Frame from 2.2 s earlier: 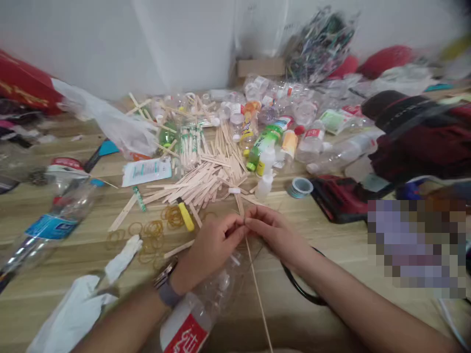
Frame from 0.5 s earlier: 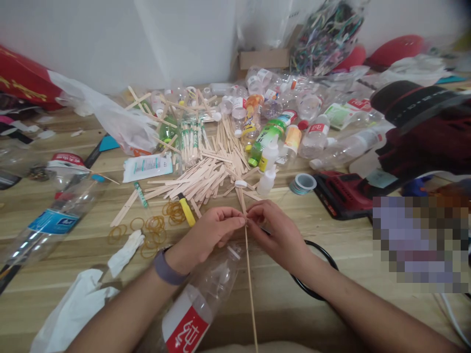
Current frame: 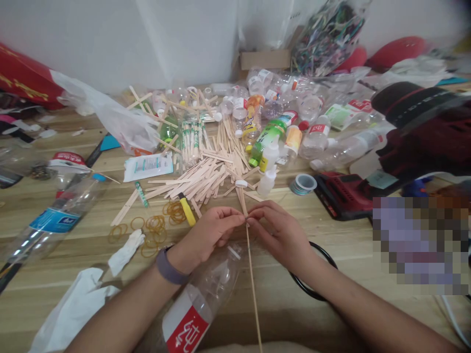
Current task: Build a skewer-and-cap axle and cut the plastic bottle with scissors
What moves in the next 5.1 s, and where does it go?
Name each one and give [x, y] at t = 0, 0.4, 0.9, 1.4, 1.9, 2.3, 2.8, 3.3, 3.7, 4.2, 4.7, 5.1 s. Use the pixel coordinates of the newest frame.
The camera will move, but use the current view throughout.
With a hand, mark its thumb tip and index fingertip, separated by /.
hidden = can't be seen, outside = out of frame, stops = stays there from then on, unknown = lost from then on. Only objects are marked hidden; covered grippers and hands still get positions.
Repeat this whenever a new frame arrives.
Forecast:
wooden skewer with white cap: [250, 263] [248, 263] [251, 262] [253, 261] [257, 258] [258, 256] [261, 255] [261, 255] [251, 254] [256, 255] [250, 255] [252, 252]
left hand: [249, 218]/[241, 226] [248, 216]/[235, 226] [242, 214]/[241, 218] [243, 220]/[247, 218] [241, 225]/[248, 227] [242, 227]/[249, 232] [242, 229]/[245, 236] [244, 229]/[246, 241] [242, 227]/[243, 236] [244, 228]/[245, 232] [250, 224]/[248, 232] [251, 220]/[247, 226]
right hand: [251, 218]/[249, 223] [255, 215]/[255, 218] [254, 214]/[255, 222] [254, 214]/[253, 222] [254, 214]/[256, 224] [255, 213]/[258, 225] [258, 213]/[257, 225] [257, 212]/[256, 227] [256, 214]/[255, 230] [257, 212]/[257, 226] [258, 213]/[256, 228] [261, 209]/[261, 221]

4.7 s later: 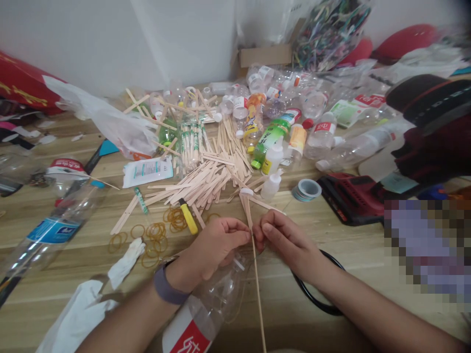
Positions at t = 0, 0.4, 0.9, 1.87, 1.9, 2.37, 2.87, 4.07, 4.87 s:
wooden skewer with white cap: [256, 269] [258, 266] [252, 268] [255, 271] [255, 272] [259, 278] [263, 280] [271, 278] [265, 282]
thin string: [253, 236] [253, 234] [250, 232] [250, 233] [250, 234] [248, 235] [249, 238] [249, 239] [255, 247]
left hand: [254, 234]/[252, 242] [255, 230]/[251, 236] [253, 228]/[252, 232] [245, 232]/[249, 238] [245, 233]/[250, 239] [246, 232]/[243, 239] [245, 231]/[240, 237] [256, 227]/[249, 238] [252, 237]/[251, 244]
right hand: [263, 224]/[262, 239] [266, 219]/[266, 231] [254, 226]/[257, 236] [245, 242]/[250, 227] [244, 243]/[249, 227] [243, 241]/[250, 227] [246, 241]/[253, 229] [250, 246]/[246, 249] [253, 225]/[258, 231]

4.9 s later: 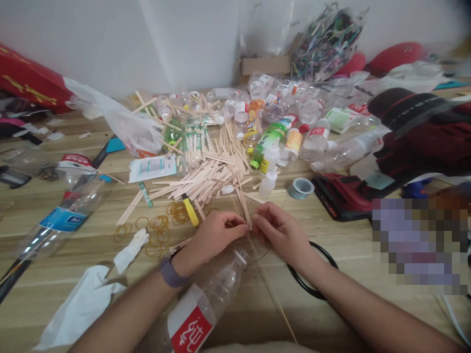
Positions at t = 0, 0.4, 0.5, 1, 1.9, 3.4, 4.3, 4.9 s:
wooden skewer with white cap: [261, 266] [266, 263] [267, 264] [265, 265] [272, 272] [285, 263] [266, 263] [265, 261]
left hand: [250, 227]/[249, 234] [247, 219]/[242, 226] [247, 220]/[244, 227] [248, 225]/[245, 231] [248, 226]/[246, 233] [243, 228]/[248, 231] [244, 224]/[247, 229] [247, 219]/[246, 226]
right hand: [251, 216]/[255, 222] [253, 218]/[253, 222] [250, 223]/[246, 224] [254, 225]/[251, 230] [253, 225]/[252, 231] [257, 213]/[261, 219] [257, 212]/[259, 223] [259, 215]/[260, 227]

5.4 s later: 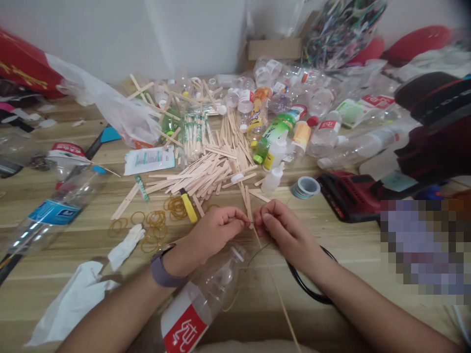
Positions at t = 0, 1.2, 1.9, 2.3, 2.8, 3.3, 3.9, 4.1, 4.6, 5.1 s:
wooden skewer with white cap: [268, 264] [259, 268] stops
thin string: [255, 233] [249, 233] [250, 220] [249, 218] [250, 220] [249, 225] stops
left hand: [247, 223]/[248, 228] [248, 219]/[240, 226] [240, 216]/[246, 219] [244, 214]/[245, 217] [245, 221]/[244, 223] [248, 221]/[240, 225] [251, 220]/[241, 224] [248, 221]/[243, 225] stops
right hand: [263, 213]/[262, 226] [258, 227]/[255, 236] [249, 206]/[250, 213] [249, 209]/[245, 214] [247, 211]/[242, 215] [254, 224]/[251, 228] [254, 225]/[252, 231] [252, 223]/[252, 227] [250, 221]/[249, 221] [250, 218]/[250, 225]

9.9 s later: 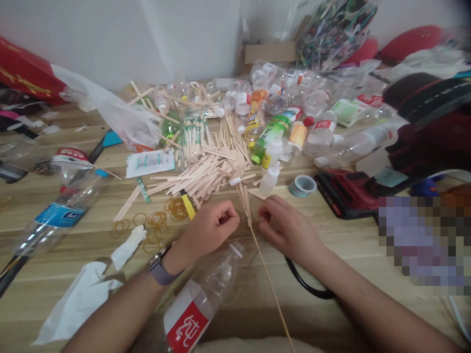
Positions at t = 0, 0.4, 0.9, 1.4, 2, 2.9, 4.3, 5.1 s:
wooden skewer with white cap: [263, 265] [270, 266] [257, 265] [254, 267] [251, 266] [252, 266] [257, 267] [263, 267]
thin string: [250, 222] [252, 219] [249, 224] [248, 229] [246, 228] [246, 230] [249, 229] [250, 231]
left hand: [237, 218]/[232, 226] [239, 214]/[229, 226] [245, 215]/[238, 228] [246, 217]/[241, 233] [241, 205]/[235, 216] [240, 226]/[242, 238] [247, 226]/[247, 234] [255, 226]/[248, 231]
right hand: [264, 219]/[266, 223] [265, 225]/[272, 229] [258, 222]/[265, 231] [253, 224]/[256, 233] [254, 223]/[254, 233] [253, 224]/[256, 233] [256, 221]/[258, 229] [257, 221]/[260, 229]

